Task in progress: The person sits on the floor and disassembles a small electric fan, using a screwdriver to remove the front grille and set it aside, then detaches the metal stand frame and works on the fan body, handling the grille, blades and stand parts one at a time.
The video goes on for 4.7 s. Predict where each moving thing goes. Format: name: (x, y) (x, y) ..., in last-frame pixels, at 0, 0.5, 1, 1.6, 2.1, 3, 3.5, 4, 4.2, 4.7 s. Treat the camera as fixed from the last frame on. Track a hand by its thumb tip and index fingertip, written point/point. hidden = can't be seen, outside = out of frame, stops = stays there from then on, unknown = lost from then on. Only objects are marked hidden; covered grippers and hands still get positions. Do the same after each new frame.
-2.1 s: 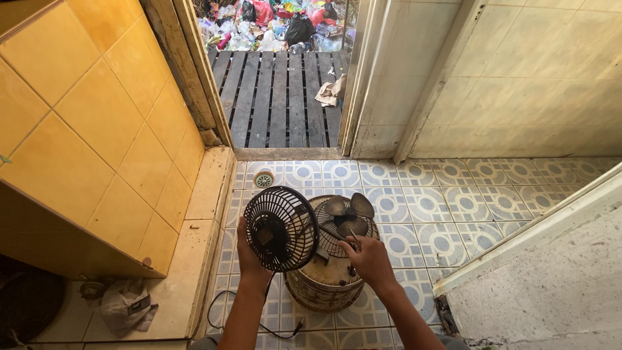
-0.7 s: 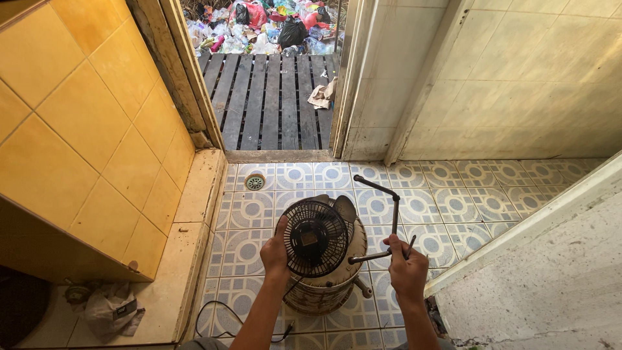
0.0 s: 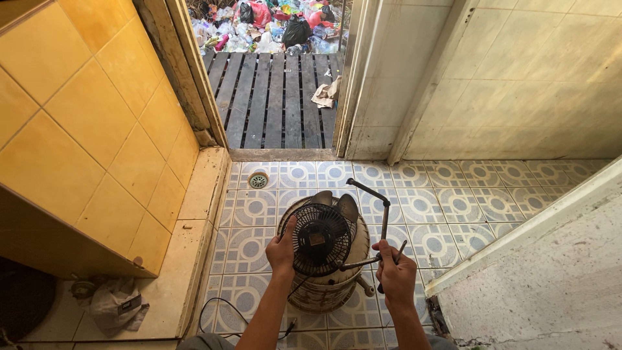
bent metal fan stand: (384, 228) (379, 230) (379, 231) (376, 232) (376, 236) (374, 240) (374, 247) (361, 255) (367, 255) (386, 253)
black-handled screwdriver: (397, 260) (391, 261) (391, 261) (389, 263) (384, 265) (368, 268) (365, 275) (331, 292) (338, 291) (372, 278)
left hand: (294, 216)/(285, 245) (293, 214)/(285, 228) (273, 213)/(289, 219) (277, 213)/(285, 219) (279, 236)/(275, 217) (277, 235)/(276, 225) (274, 228)/(274, 224) (286, 250)/(284, 242) (279, 242)/(278, 237) (309, 238)/(307, 232)
right hand: (384, 243)/(373, 249) (379, 246)/(367, 251) (379, 247)/(366, 252) (376, 247)/(364, 252) (374, 251)/(361, 257) (364, 253)/(351, 260) (364, 260)/(351, 268) (345, 265)/(333, 272) (352, 265)/(340, 270) (371, 262)/(358, 267)

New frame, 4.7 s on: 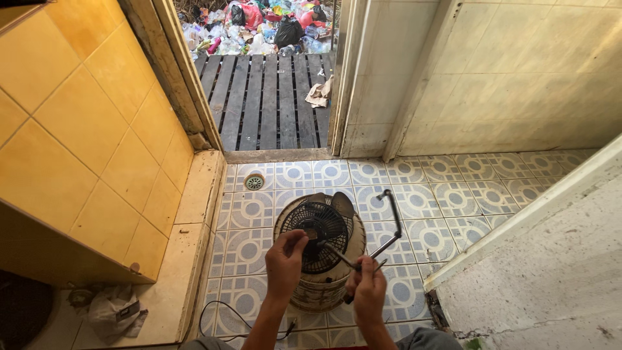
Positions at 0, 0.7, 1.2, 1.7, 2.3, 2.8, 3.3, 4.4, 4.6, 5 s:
bent metal fan stand: (383, 249) (419, 230) (410, 231) (345, 254) (304, 276) stops
black-handled screwdriver: (370, 275) (408, 256) (396, 258) (333, 280) (351, 265) (353, 263) (350, 266) (350, 265) (352, 266) (354, 270)
left hand: (305, 237)/(304, 232) (350, 256)/(348, 245) (340, 251)/(343, 244) (289, 235)/(287, 226) (263, 238)/(266, 228) (263, 240)/(269, 230) (265, 244)/(270, 234) (262, 243)/(268, 234) stops
right hand: (368, 259)/(355, 265) (409, 237)/(397, 243) (397, 238)/(385, 243) (327, 261)/(316, 263) (339, 261)/(338, 255) stops

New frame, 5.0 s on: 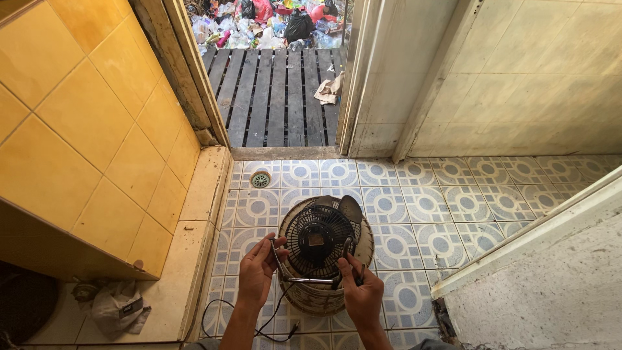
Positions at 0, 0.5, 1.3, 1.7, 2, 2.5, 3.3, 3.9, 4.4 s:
bent metal fan stand: (310, 281) (313, 277) (311, 223) (307, 208) (312, 208) (314, 206) (315, 205) (315, 219) (316, 223)
black-handled screwdriver: (360, 275) (362, 269) (378, 219) (376, 221) (375, 228) (377, 229) (379, 234) stops
left hand: (264, 242)/(273, 234) (267, 240)/(276, 231) (267, 215)/(271, 213) (275, 210)/(282, 219) (282, 213)/(289, 222) (287, 220)/(290, 219) (282, 233)/(284, 223) (283, 236)/(281, 227) (283, 230)/(282, 221)
right hand: (343, 263)/(346, 255) (344, 257)/(347, 250) (355, 213)/(355, 215) (354, 213)/(353, 215) (354, 221)/(355, 229) (356, 222)/(360, 231) (361, 228)/(358, 232) stops

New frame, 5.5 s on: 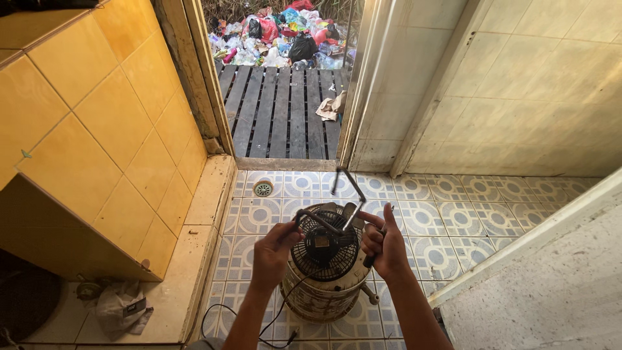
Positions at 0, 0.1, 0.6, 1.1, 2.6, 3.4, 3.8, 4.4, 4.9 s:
bent metal fan stand: (352, 216) (348, 211) (351, 201) (333, 213) (316, 211) stops
black-handled screwdriver: (374, 249) (375, 240) (372, 237) (375, 236) stops
left hand: (296, 235)/(300, 223) (303, 241)/(304, 230) (296, 230)/(288, 216) (292, 222)/(300, 221) (288, 233)/(287, 226) (288, 233)/(283, 230) (288, 233)/(283, 229) (290, 233)/(284, 230) (279, 216)/(289, 221)
right hand: (391, 207)/(359, 216) (375, 208)/(354, 218) (358, 221)/(355, 235) (358, 217)/(349, 230) (362, 235)/(360, 230) (361, 239)/(358, 234) (361, 239)/(358, 233) (362, 239)/(359, 233) (357, 237)/(354, 240)

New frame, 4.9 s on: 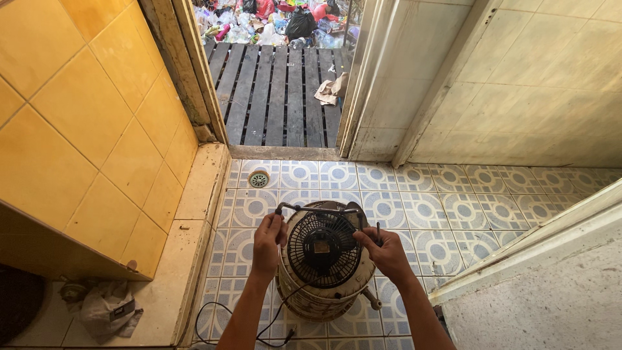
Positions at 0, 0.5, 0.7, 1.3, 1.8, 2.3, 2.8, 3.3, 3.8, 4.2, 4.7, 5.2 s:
bent metal fan stand: (318, 210) (316, 212) (315, 212) (315, 195) (334, 212) (377, 205) (381, 224) (345, 283) (335, 297) (321, 292) stops
black-handled screwdriver: (379, 238) (374, 242) (373, 242) (389, 233) (378, 232) (382, 243) (372, 255) (400, 269) (389, 286) (376, 291) stops
left hand: (274, 214)/(285, 220) (266, 219)/(275, 243) (264, 219)/(275, 242) (268, 216)/(278, 234) (284, 214)/(289, 234) (306, 214)/(311, 205) (317, 235)/(319, 225) (296, 253)/(301, 242) (290, 268)/(296, 257) (280, 255)/(284, 247) stops
right hand: (358, 236)/(355, 238) (356, 236)/(351, 238) (355, 236)/(351, 236) (371, 222)/(362, 220) (355, 232)/(355, 229) (377, 224)/(371, 235) (359, 238)/(353, 238) (388, 254)/(375, 248) (377, 273)/(368, 288) (365, 278)/(356, 290) (370, 270)/(353, 280) (367, 263)/(354, 279)

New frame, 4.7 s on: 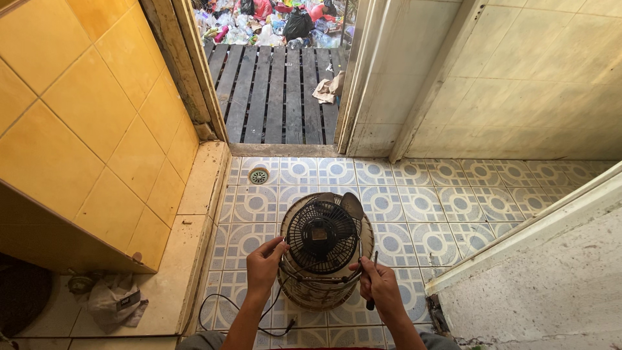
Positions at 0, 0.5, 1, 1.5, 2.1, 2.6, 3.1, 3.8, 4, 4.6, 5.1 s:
bent metal fan stand: (320, 281) (320, 281) (319, 281) (318, 280) (319, 280) (325, 276) (314, 201) (316, 198) (316, 197) (316, 199) (321, 209)
black-handled screwdriver: (373, 277) (373, 276) (371, 277) (371, 276) (371, 276) (379, 255) (379, 224) (370, 231) (368, 233) (370, 236) (373, 227)
left hand: (282, 243)/(282, 237) (282, 242)/(283, 237) (280, 242)/(282, 237) (282, 242)/(284, 236) (279, 241)/(283, 234) (283, 240)/(287, 231) (284, 224)/(287, 234) (286, 225)/(295, 236) (285, 226)/(292, 237) (286, 228)/(287, 233) (286, 220)/(286, 219)
right hand: (367, 259)/(351, 269) (364, 252)/(352, 268) (363, 253)/(351, 268) (364, 252)/(353, 269) (362, 253)/(352, 269) (375, 230)/(362, 247) (361, 217)/(361, 218) (355, 224)/(357, 218) (354, 225)/(352, 221) (357, 226)/(353, 222) (359, 221)/(357, 222)

